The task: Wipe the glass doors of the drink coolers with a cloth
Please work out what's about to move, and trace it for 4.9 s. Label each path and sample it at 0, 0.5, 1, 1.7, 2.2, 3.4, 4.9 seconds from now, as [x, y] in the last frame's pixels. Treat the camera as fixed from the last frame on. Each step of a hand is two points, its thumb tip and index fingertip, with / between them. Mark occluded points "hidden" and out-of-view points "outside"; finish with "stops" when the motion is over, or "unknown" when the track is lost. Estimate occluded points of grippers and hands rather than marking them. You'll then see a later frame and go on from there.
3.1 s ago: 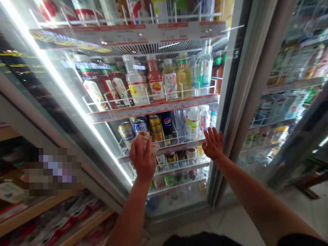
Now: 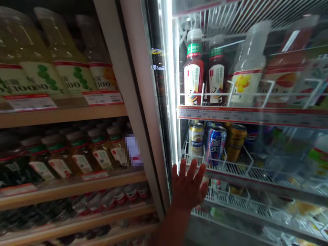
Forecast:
crumpled beige cloth: hidden [324, 211] outside outside outside outside outside
left hand: [205, 180]/[203, 166] [205, 179]/[203, 166] [205, 177]/[204, 166] [204, 181]/[201, 170] [203, 179]/[199, 168] [203, 180]/[194, 162] [203, 180]/[194, 161]

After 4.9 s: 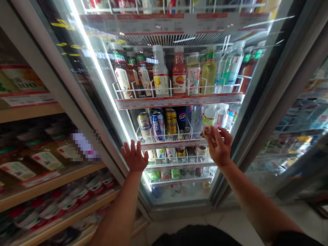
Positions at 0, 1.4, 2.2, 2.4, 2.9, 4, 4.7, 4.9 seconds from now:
crumpled beige cloth: [207, 133] [212, 133] [205, 135] [191, 148] [171, 157] [181, 144] [212, 147] [217, 139]
right hand: [208, 141]/[211, 131] [213, 141]/[217, 131] [210, 141]/[209, 133] [199, 149]/[196, 142] [178, 157]/[170, 151] [189, 149]/[183, 141] [217, 148]/[213, 142] [221, 143]/[219, 136]

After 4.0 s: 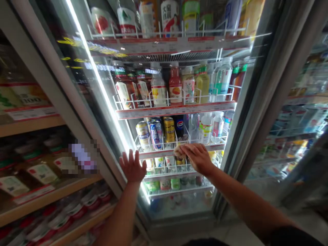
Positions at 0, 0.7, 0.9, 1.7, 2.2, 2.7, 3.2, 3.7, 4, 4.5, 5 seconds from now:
crumpled beige cloth: [179, 152] [210, 154] [214, 146] [177, 148] [152, 163] [153, 169] [175, 159] [185, 156] [193, 148] [199, 135] [183, 131]
left hand: [145, 160]/[137, 151] [144, 160]/[136, 151] [144, 160]/[136, 150] [145, 160]/[137, 151] [144, 160]/[137, 152] [144, 164]/[137, 154] [171, 166]/[175, 159] [180, 163]/[185, 156] [189, 154]/[192, 146] [201, 139]/[203, 125] [187, 134]/[182, 121]
right hand: [187, 157]/[181, 149] [216, 154]/[211, 149] [219, 150]/[215, 143] [184, 154]/[178, 147] [155, 165]/[150, 160] [157, 172]/[150, 169] [186, 165]/[177, 158] [222, 138]/[228, 127] stops

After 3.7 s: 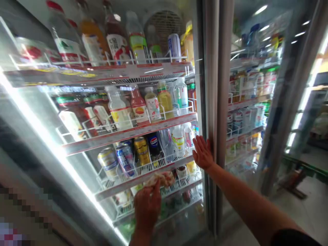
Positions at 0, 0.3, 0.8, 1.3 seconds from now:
crumpled beige cloth: [160, 180] [166, 169] [168, 154] [150, 154]
left hand: [156, 190]/[159, 181] [163, 177]/[162, 168] [172, 157]/[168, 144] [156, 155]/[146, 144]

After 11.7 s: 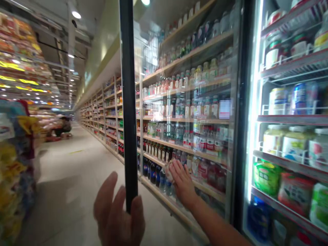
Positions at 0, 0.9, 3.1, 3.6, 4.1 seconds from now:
crumpled beige cloth: [171, 170] [206, 141] [185, 155] [182, 155] [192, 155]
glass cooler door: [184, 120] [178, 118] stops
left hand: [135, 196]/[117, 184] [173, 162]/[171, 150] [186, 162]/[190, 152] [186, 167]/[190, 156] [192, 166]/[189, 151]
right hand: [179, 178]/[172, 167] [203, 151]/[207, 141] unknown

